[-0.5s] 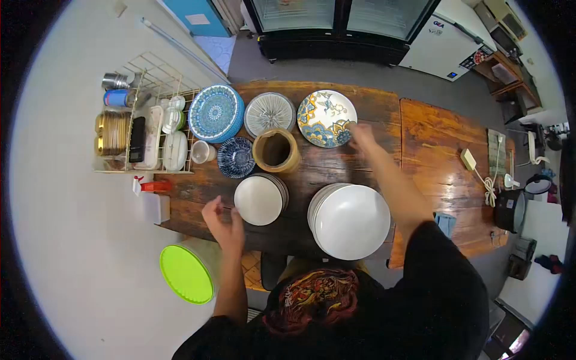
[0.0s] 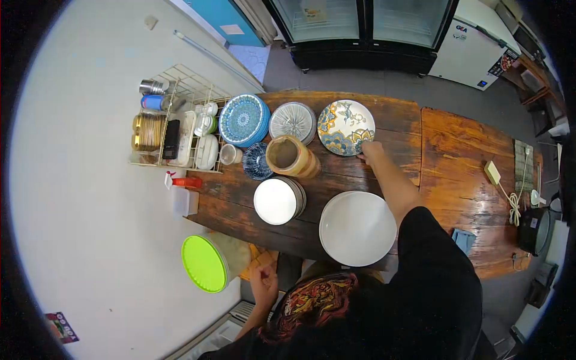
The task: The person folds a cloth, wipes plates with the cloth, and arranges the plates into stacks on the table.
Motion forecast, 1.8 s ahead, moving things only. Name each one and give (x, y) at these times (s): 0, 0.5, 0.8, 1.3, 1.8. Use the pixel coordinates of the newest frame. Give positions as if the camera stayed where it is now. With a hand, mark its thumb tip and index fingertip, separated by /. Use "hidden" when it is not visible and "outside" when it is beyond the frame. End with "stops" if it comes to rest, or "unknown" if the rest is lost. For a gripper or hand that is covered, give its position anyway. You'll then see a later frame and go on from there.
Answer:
blue and yellow floral plate: (347, 128) (352, 130) (380, 141) (220, 217) (224, 200)
left hand: (275, 275)/(270, 267) (272, 276)/(268, 267) (284, 262)/(285, 250) (198, 252)/(196, 232) (205, 213)/(206, 209)
right hand: (361, 143)/(367, 146) (365, 147)/(366, 142) (406, 173)/(406, 157) (264, 238)/(265, 215) (241, 213)/(242, 205)

